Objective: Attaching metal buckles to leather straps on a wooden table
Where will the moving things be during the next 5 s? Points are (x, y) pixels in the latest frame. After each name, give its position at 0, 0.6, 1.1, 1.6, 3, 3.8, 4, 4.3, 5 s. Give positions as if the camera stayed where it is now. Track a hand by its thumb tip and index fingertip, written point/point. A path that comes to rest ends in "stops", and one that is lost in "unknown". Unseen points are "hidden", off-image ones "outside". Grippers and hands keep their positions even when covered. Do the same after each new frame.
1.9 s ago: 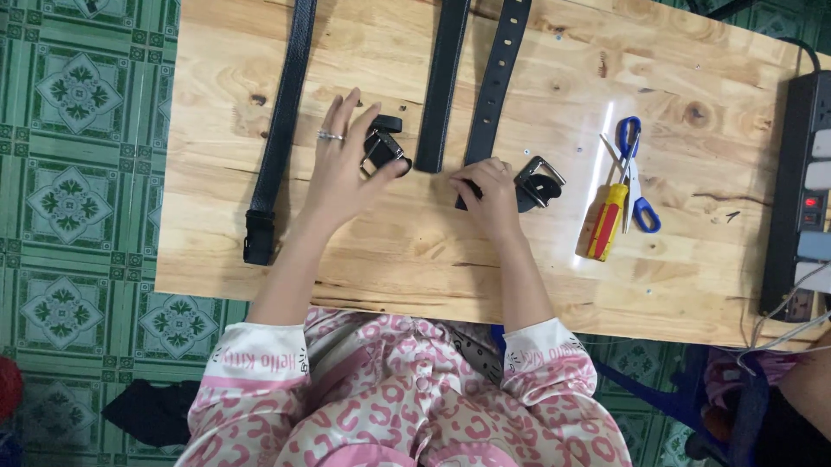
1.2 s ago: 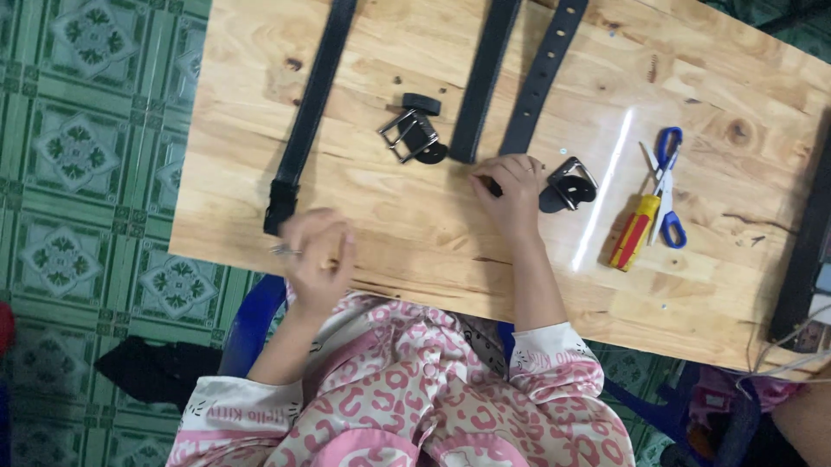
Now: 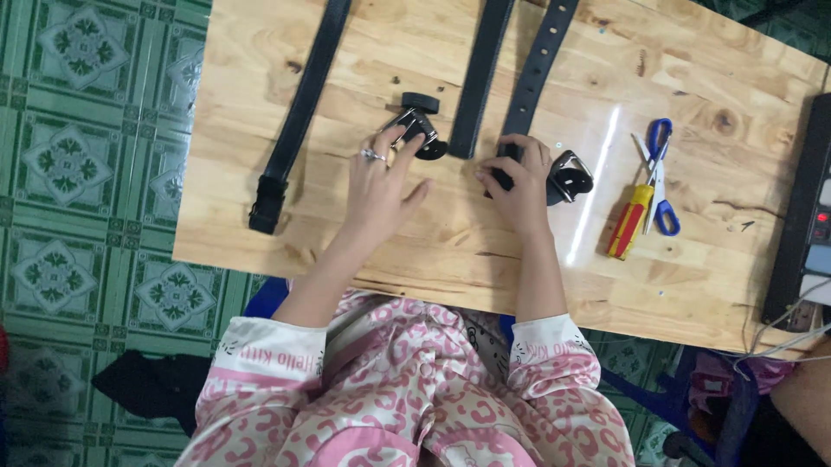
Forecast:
silver metal buckle: (408, 132) (409, 134) (422, 138) (422, 138) (416, 170) (436, 172) (444, 162) (461, 184) (488, 161)
oval black leather tab: (425, 143) (418, 146) (428, 150) (428, 150) (421, 187) (418, 188) (436, 182) (464, 198) (487, 185)
left hand: (426, 185)/(422, 138) (415, 172)/(422, 160) (399, 160)/(400, 154) (360, 137)/(367, 142) (406, 166)/(403, 153) (424, 152)/(427, 147) (438, 133)/(443, 130) (466, 166)/(468, 158) (479, 176)/(498, 144)
right hand: (478, 171)/(484, 165) (530, 149)/(524, 152) (534, 143)/(531, 142) (624, 168)/(627, 159) (442, 200)/(426, 186) (410, 198)/(427, 158) (452, 177)/(453, 163) (478, 187)/(471, 197) (505, 164)/(489, 174)

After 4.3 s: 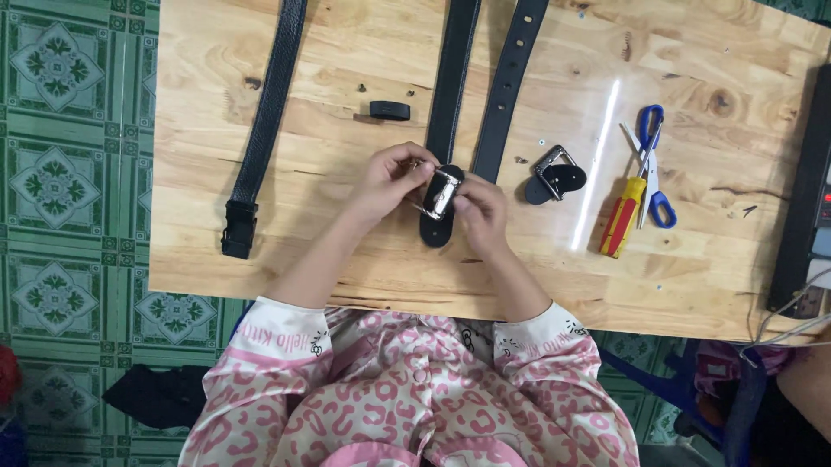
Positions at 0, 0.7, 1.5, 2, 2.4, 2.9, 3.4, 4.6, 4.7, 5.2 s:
silver metal buckle: (435, 195) (460, 169) (432, 161) (432, 158) (434, 172) (436, 182) (416, 164) (447, 170) stops
oval black leather tab: (439, 209) (461, 194) (465, 176) (477, 168) (478, 158) (481, 154) (492, 153) (450, 202) (451, 201) (441, 191)
left hand: (438, 175)/(441, 166) (450, 187)/(468, 152) (442, 178)/(448, 157) (432, 162)/(431, 156) (445, 176)/(445, 158) (449, 188)/(435, 167) (417, 154)/(410, 143) (446, 183)/(456, 157) (447, 185)/(457, 158) (438, 179)/(449, 153)
right hand: (453, 196)/(448, 206) (480, 170)/(466, 179) (474, 162)/(470, 159) (488, 153)/(481, 152) (489, 150)/(488, 141) (493, 152)/(491, 147) (501, 151)/(500, 146) (452, 171)/(459, 162) (450, 170)/(457, 163) (448, 174)/(450, 164)

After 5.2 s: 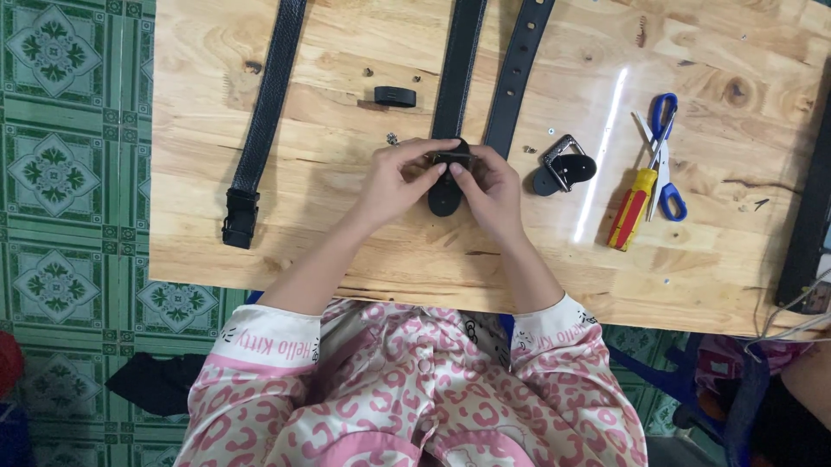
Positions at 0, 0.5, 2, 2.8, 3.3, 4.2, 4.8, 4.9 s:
silver metal buckle: (449, 160) (460, 162) (451, 154) (433, 158) (436, 168) (448, 176) (433, 146) (430, 141)
oval black leather tab: (447, 182) (465, 168) (496, 159) (459, 191) (485, 171) (497, 206) (477, 165) (476, 164)
left hand: (444, 169)/(456, 143) (443, 166)/(453, 129) (433, 163)/(454, 157) (419, 141)/(422, 116) (435, 155)/(437, 136) (444, 170)/(433, 153) (411, 135)/(397, 115) (402, 129)/(390, 111)
right hand: (454, 165)/(457, 155) (475, 153)/(472, 152) (495, 143)/(486, 127) (469, 168)/(463, 169) (492, 148)/(488, 148) (501, 188)/(487, 192) (489, 148)/(482, 145) (474, 157)/(478, 142)

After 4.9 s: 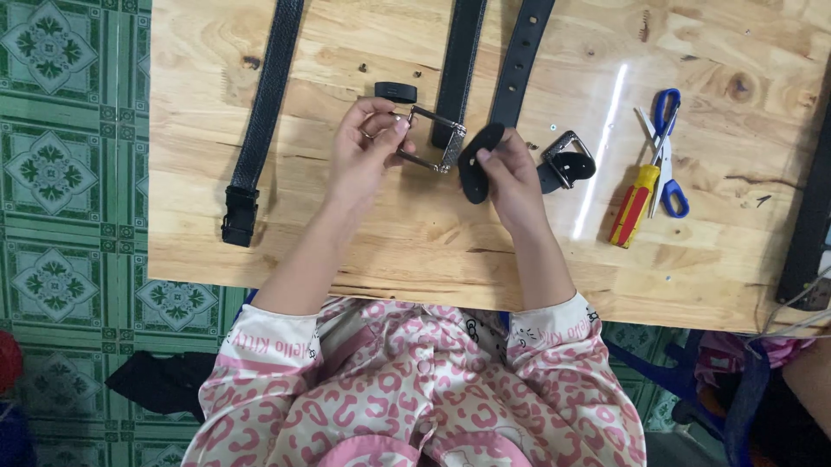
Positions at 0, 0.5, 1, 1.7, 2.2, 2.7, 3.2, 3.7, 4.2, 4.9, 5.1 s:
silver metal buckle: (431, 139) (459, 188) (467, 179) (460, 171) (452, 143) (388, 157) (376, 176) stops
oval black leather tab: (478, 162) (456, 186) (463, 170) (474, 170) (530, 151) (448, 214) (455, 218) stops
black leather keeper loop: (395, 91) (395, 91) (395, 91) (395, 91) (395, 91) (395, 91) (399, 97) (438, 140) (449, 148) (462, 123) (469, 117)
plain black leather strap: (457, 73) (457, 73) (457, 73) (457, 73) (457, 73) (457, 73) (458, 64) (474, 63) (463, 69) (469, 77) (475, 75)
left hand: (403, 127)/(391, 108) (436, 174)/(434, 147) (442, 186)/(449, 161) (461, 181)/(470, 168) (429, 141)/(450, 150) (374, 154)/(359, 161) (391, 109)/(386, 93) (427, 152)/(423, 145) (431, 141)/(418, 132) (441, 104)/(429, 105) (456, 106)/(443, 111)
right hand: (476, 154)/(480, 140) (456, 177)/(471, 141) (470, 158)/(470, 158) (477, 158)/(490, 117) (531, 147)/(510, 139) (438, 208)/(464, 199) (436, 98)/(477, 64) (472, 64)/(461, 70) (460, 69)/(457, 73) (462, 101)/(469, 115) (477, 102)/(473, 109)

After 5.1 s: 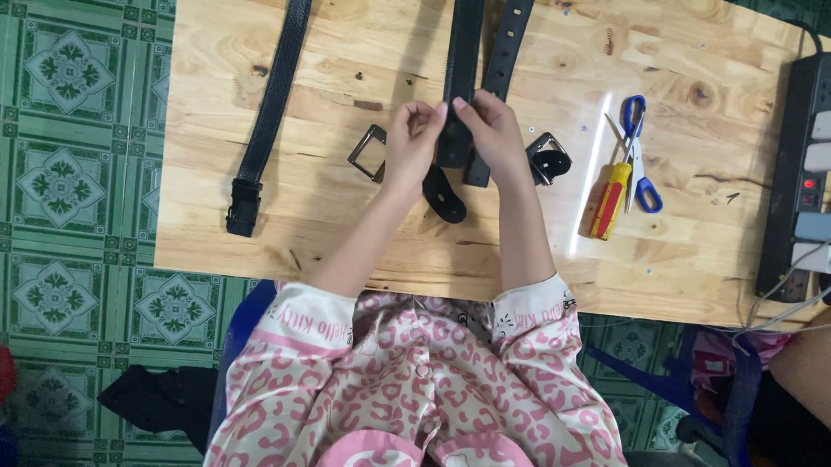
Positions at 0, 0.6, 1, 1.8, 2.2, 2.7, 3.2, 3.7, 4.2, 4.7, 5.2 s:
silver metal buckle: (370, 152) (370, 152) (370, 152) (370, 152) (375, 151) (416, 106) (440, 120) (437, 126) (430, 113) (437, 162) (435, 187)
oval black leather tab: (443, 196) (443, 196) (443, 196) (448, 217) (467, 148) (464, 143) (468, 155) (453, 164) (474, 150) (463, 165) (446, 180)
black leather keeper loop: (457, 119) (434, 140) (434, 139) (456, 43) stops
plain black leather strap: (461, 82) (450, 81) (449, 79) (443, 91) (445, 73) stops
left hand: (443, 104)/(433, 111) (432, 131)/(417, 118) (436, 144)/(408, 112) (428, 177)/(423, 163) (370, 159)/(360, 140) (402, 116)/(395, 111) (425, 137)/(424, 132) (429, 148)/(436, 128) (421, 141)/(424, 106) (422, 129)/(444, 135) (423, 178)/(438, 163)
right hand: (462, 103)/(459, 109) (435, 126)/(437, 99) (437, 129)/(445, 97) (439, 237)/(438, 195) (467, 141)/(469, 130) (471, 136)/(467, 132) (471, 144)/(470, 149) (457, 156)/(454, 156) (475, 140)/(467, 137) (461, 155)/(458, 151) (442, 169)/(439, 174)

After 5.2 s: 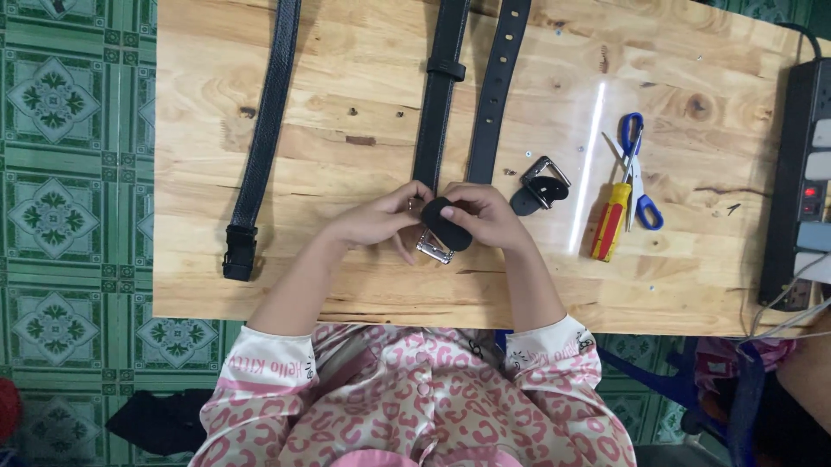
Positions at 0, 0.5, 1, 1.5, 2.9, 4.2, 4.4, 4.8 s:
silver metal buckle: (435, 241) (445, 211) (447, 218) (441, 217) (441, 217) (455, 207) stops
oval black leather tab: (445, 223) (478, 181) (480, 181) (482, 180) (449, 189) (460, 194) stops
left hand: (421, 218)/(436, 201) (437, 220)/(443, 181) (440, 216)/(445, 199) (434, 197)/(444, 187) (432, 200)/(442, 174) (436, 223)/(452, 173) (441, 237)/(452, 172) (447, 230)/(450, 173)
right hand: (440, 209)/(438, 214) (495, 169)/(489, 173) (490, 164)/(485, 166) (494, 164)/(485, 171) (463, 176)/(457, 186) (463, 184)/(470, 178) stops

